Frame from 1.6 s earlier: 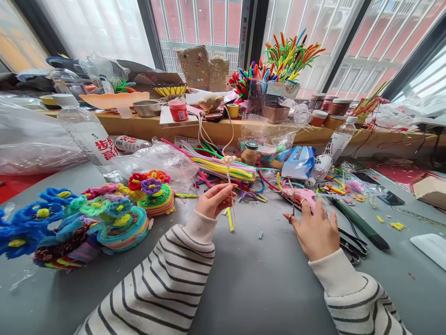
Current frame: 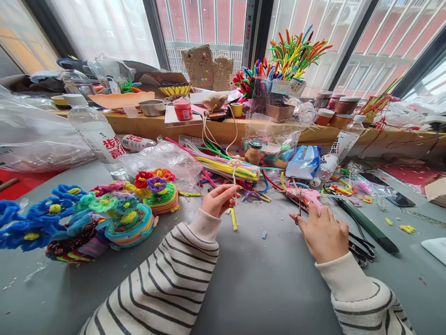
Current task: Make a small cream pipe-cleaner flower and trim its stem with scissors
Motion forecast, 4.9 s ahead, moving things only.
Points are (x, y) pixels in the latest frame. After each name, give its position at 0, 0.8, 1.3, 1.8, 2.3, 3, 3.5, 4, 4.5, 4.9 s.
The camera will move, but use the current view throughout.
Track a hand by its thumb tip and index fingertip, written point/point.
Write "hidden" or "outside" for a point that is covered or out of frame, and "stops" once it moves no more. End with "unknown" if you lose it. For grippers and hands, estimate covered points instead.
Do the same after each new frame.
cream pipe-cleaner flower: (235, 183) (233, 181) (231, 180) (229, 179) (218, 188) (227, 179) (231, 181) (238, 181) (236, 182) (233, 181)
small silver scissors: (300, 209) (242, 204) (243, 208) (249, 215) (257, 218) (257, 213) (249, 226) (247, 225) stops
left hand: (239, 189)/(239, 188) (237, 188)/(237, 186) (235, 187)/(235, 185) (232, 184)/(232, 183) (218, 178)/(218, 177) (235, 184)/(231, 183) (238, 188)/(235, 187) (244, 193)/(242, 191) (243, 192)/(240, 191) (241, 191)/(237, 190)
right hand: (296, 214)/(310, 206) (266, 213)/(273, 215) (242, 212)/(248, 210) (254, 219)/(258, 212) (265, 225)/(266, 219) (250, 222)/(253, 224) (251, 243)/(241, 248) (246, 244)/(250, 253) (245, 240)/(252, 255) (241, 234)/(254, 253)

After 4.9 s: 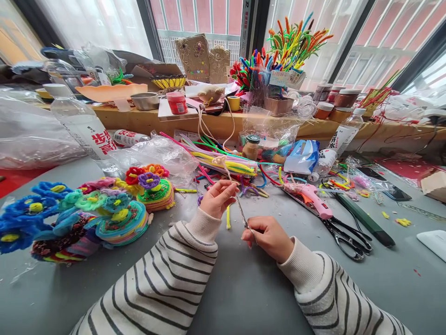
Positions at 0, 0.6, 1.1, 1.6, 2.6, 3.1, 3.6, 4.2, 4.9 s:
cream pipe-cleaner flower: (229, 176) (240, 186) (229, 187) (240, 196) (240, 200) (250, 193) (248, 193) (254, 199) (254, 197)
small silver scissors: (245, 219) (254, 215) (251, 216) (247, 218) (248, 219) (255, 212) (254, 212) (256, 213) (257, 209)
left hand: (237, 186)/(234, 186) (244, 191)/(243, 191) (228, 180)/(227, 181) (240, 188)/(240, 189) (241, 187)/(242, 189) (249, 194)/(243, 198) (255, 202)/(247, 206) (258, 208)/(250, 210) (259, 209)/(249, 211)
right hand: (238, 230)/(250, 249) (242, 227)/(245, 239) (240, 232)/(249, 248) (247, 236)/(249, 248) (238, 231)/(256, 244) (244, 217)/(259, 233) (244, 218)/(256, 235) (258, 222)/(247, 235) (254, 220)/(253, 234)

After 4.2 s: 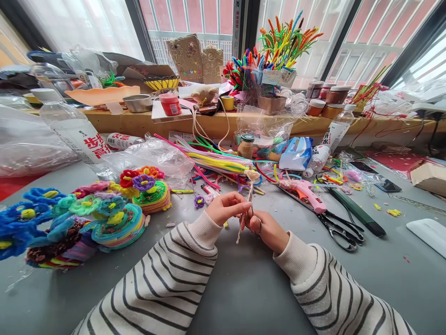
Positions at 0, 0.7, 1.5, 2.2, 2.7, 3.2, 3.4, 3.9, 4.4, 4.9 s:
right hand: (253, 219)/(244, 233) (249, 218)/(250, 232) (252, 221)/(241, 229) (246, 219)/(246, 229) (244, 218)/(251, 231) (249, 219)/(247, 234) (250, 219)/(247, 234) (248, 219)/(247, 234) (244, 216)/(253, 233) (247, 219)/(251, 235)

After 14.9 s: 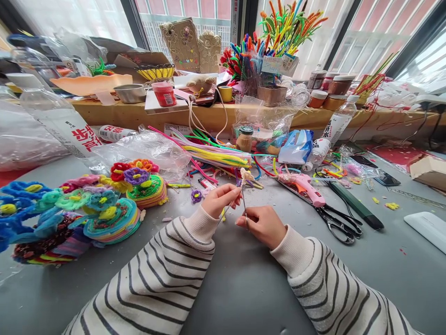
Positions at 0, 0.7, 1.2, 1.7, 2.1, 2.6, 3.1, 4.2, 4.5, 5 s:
right hand: (232, 219)/(248, 230) (241, 214)/(253, 230) (234, 217)/(246, 231) (234, 219)/(247, 232) (236, 214)/(253, 231) (233, 219)/(245, 231) (238, 210)/(252, 231) stops

